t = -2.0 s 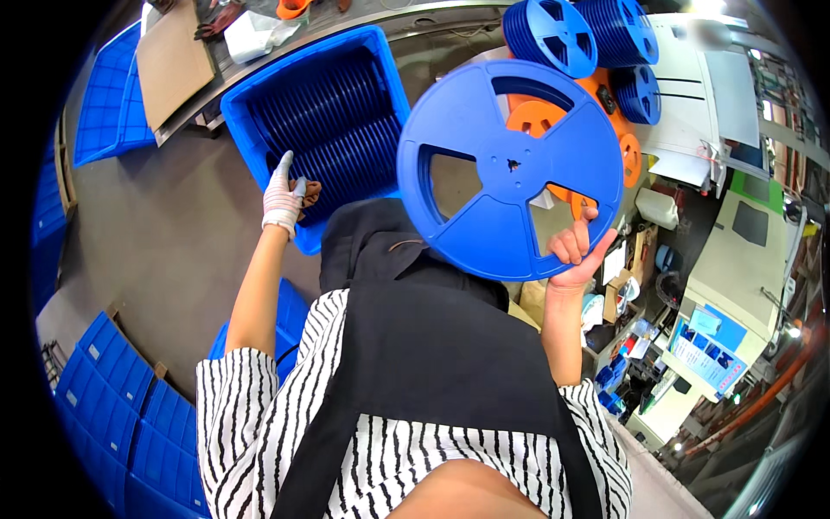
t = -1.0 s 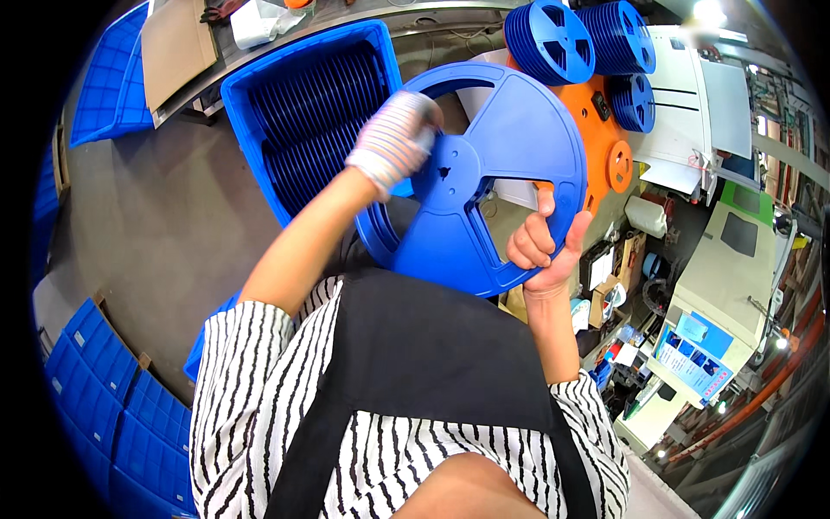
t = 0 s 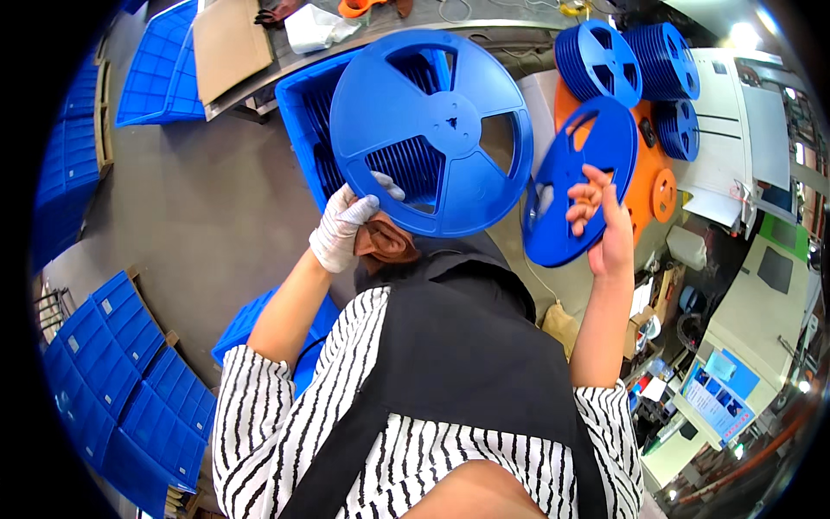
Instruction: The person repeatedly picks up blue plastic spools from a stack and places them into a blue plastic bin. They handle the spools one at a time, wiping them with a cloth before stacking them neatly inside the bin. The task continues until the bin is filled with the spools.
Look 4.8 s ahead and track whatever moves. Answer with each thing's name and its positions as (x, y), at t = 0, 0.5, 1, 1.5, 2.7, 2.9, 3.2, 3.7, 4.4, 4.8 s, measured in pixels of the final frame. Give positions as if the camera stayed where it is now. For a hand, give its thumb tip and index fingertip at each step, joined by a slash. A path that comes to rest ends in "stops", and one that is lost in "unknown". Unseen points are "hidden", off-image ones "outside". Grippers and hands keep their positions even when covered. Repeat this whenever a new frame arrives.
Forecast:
brown wiping cloth: (386, 239) (355, 252) (335, 246) (323, 233) (352, 163) (370, 161) (454, 135) (490, 159) (352, 161) (355, 196)
blue plastic spool: (437, 130) (416, 129) (366, 150) (309, 170) hidden hidden hidden hidden hidden hidden
blue plastic spool: (580, 182) (551, 199) (539, 199) (537, 205) (531, 168) (526, 169) (508, 180) (528, 190) (517, 167) (503, 169)
left hand: (377, 200)/(387, 182) (339, 213)/(352, 193) (318, 211)/(324, 194) (310, 196)/(303, 192) (354, 162)/(345, 127) (372, 165)/(364, 127) (497, 157)/(508, 150) (528, 194)/(538, 188) (381, 189)/(407, 172) (394, 202)/(408, 185)
right hand: (614, 182)/(587, 170) (612, 198)/(576, 188) (597, 197)/(567, 193) (585, 204)/(560, 203) (633, 234)/(608, 209) (633, 232)/(604, 211) (607, 212)/(557, 223) (623, 236)/(567, 244) (652, 221)/(627, 228) (661, 188)/(595, 161)

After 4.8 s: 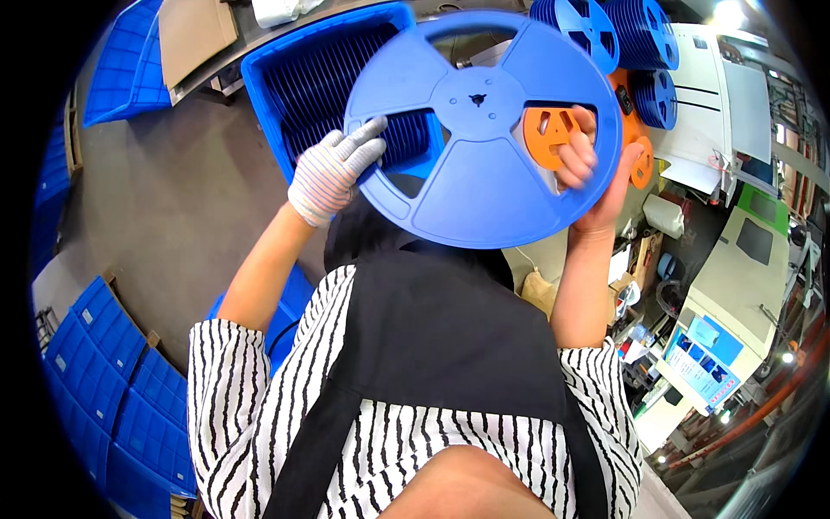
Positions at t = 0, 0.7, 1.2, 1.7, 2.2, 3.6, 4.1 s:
brown wiping cloth: (322, 159) (330, 221) (294, 205) (295, 181) (310, 206) hidden hidden
blue plastic spool: (480, 122) (391, 94) (267, 144) (267, 126) hidden hidden hidden
blue plastic spool: hidden hidden hidden hidden hidden (590, 21) (494, 31)
left hand: (364, 164)/(378, 145) (312, 167)/(328, 169) (271, 172)/(274, 173) (272, 149)/(270, 153) (307, 191)/(288, 191) (418, 192)/(404, 185) (387, 223)/(376, 221)
right hand: (647, 144)/(578, 114) (575, 164)/(547, 153) (536, 180)/(517, 176) (533, 188)/(517, 184) (533, 180)/(518, 179) (575, 43)/(582, 38) (598, 62)/(581, 53)

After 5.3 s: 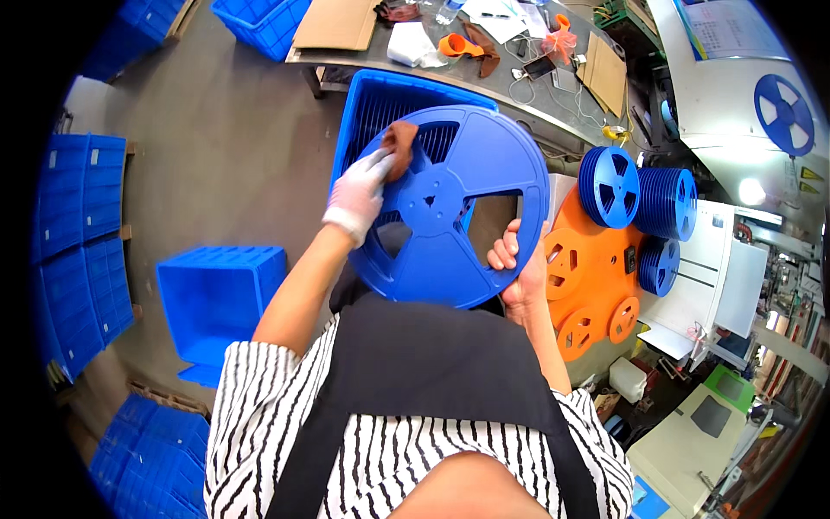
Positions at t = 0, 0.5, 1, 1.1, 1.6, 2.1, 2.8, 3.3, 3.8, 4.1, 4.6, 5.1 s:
brown wiping cloth: (399, 145) (322, 187) (355, 210) (362, 213) (347, 270) (334, 246) hidden hidden (336, 181) (337, 204) (489, 143) (431, 139)
blue plastic spool: (444, 205) (452, 192) (466, 197) (469, 196) (410, 170) (364, 173) (346, 140) (346, 132) hidden hidden hidden hidden
blue plastic spool: hidden hidden hidden hidden (539, 217) (518, 225) (524, 234) (528, 233) (536, 221) (523, 183) (445, 187) (454, 206)
left hand: (374, 181)/(391, 156) (333, 222)/(356, 197) (369, 249)/(390, 226) (372, 253)/(392, 230) (339, 235)/(347, 224) (342, 213)/(346, 204) (344, 167)/(330, 159) (341, 151)/(332, 144) (340, 187)/(331, 170) (333, 194)/(332, 180) (456, 202)/(486, 176) (438, 192)/(466, 159)
right hand: (548, 221)/(513, 226) (567, 223)/(535, 223) (574, 203)/(540, 202) (586, 196)/(545, 192) (575, 214)/(556, 210) (561, 225)/(538, 222) (562, 242)/(542, 239) (564, 246)/(545, 242) (588, 252)/(563, 241) (600, 245)/(577, 235) (550, 224)/(525, 226) (558, 230)/(527, 234)

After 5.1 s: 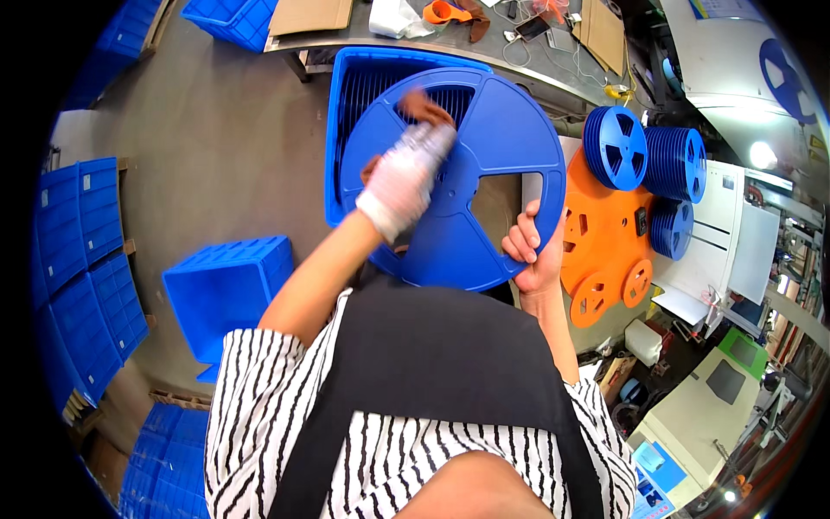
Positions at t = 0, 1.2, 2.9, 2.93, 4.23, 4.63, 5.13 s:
brown wiping cloth: (420, 112) hidden hidden hidden (376, 273) (373, 233) (371, 185)
blue plastic spool: (453, 182) (367, 153) (331, 163) (328, 156) hidden (348, 120) (356, 99)
left hand: (434, 168)/(461, 130) (350, 175)/(402, 150) (354, 170)/(347, 170) (352, 163)/(345, 163) (390, 278)/(380, 272) (378, 249)/(368, 244) (360, 179)/(343, 172)
right hand: (567, 200)/(534, 206) (512, 181)/(513, 143) (343, 121)/(340, 98) (347, 122)/(344, 100) (348, 114)/(345, 93) (344, 108)/(356, 96) (375, 101)/(383, 88)

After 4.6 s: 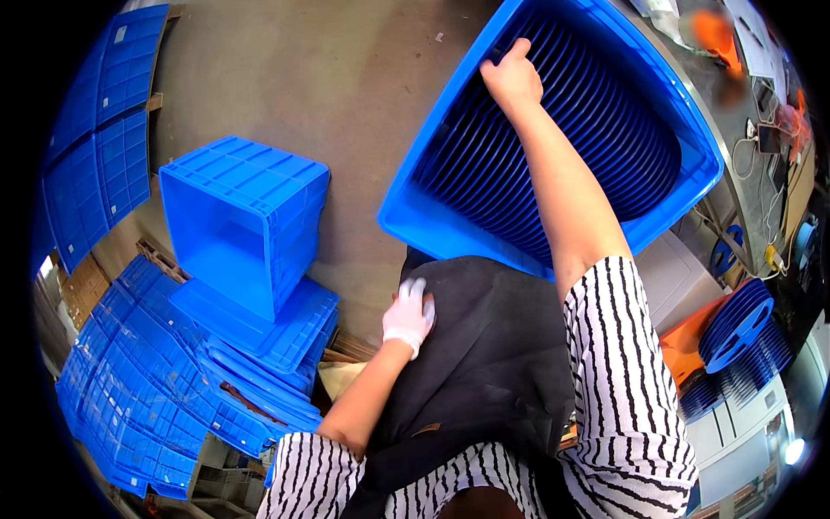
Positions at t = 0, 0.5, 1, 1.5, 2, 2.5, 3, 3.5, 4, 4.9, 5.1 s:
brown wiping cloth: (436, 268) (467, 197) (440, 235) (414, 293) (433, 285) stops
blue plastic spool: (485, 80) (546, 86) hidden hidden hidden hidden hidden hidden hidden hidden hidden
left hand: (431, 298)/(421, 279) (456, 179)/(436, 151) (441, 230)/(423, 203) (425, 323)/(428, 305) (442, 318)/(449, 305) (447, 314)/(450, 300) stops
right hand: (490, 60)/(518, 51) (587, 128)/(616, 111) (497, 117)/(543, 84) (479, 108)/(495, 67) (636, 235)/(647, 220) (640, 205)/(648, 206) (643, 203)/(644, 197) (638, 190)/(638, 183) (632, 179)/(636, 174) (622, 157)/(624, 154) (617, 153)/(624, 156)

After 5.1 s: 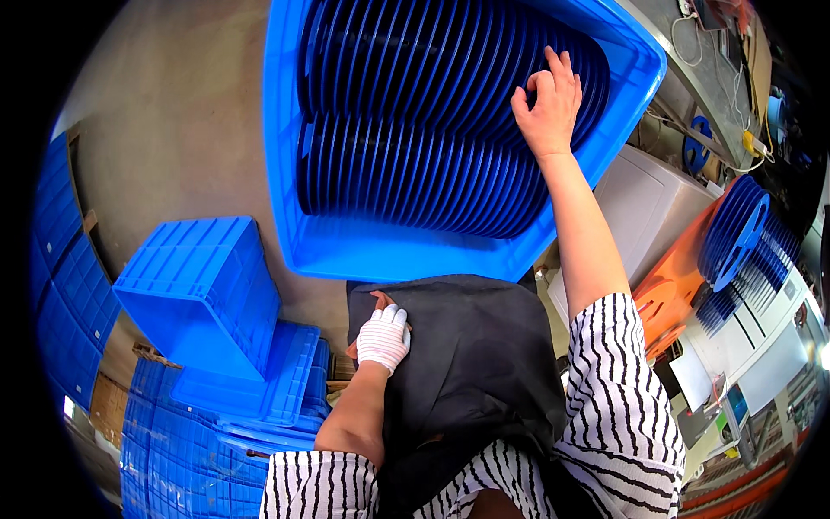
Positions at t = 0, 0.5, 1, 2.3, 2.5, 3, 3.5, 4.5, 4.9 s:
right hand: (522, 87)/(531, 87) (502, 80)/(509, 78) (488, 78)/(489, 74) (430, 68)/(437, 68) (422, 63)/(425, 58) (399, 63)/(408, 62) (387, 62)/(384, 61) (353, 59)/(354, 35) (334, 64)/(342, 30)

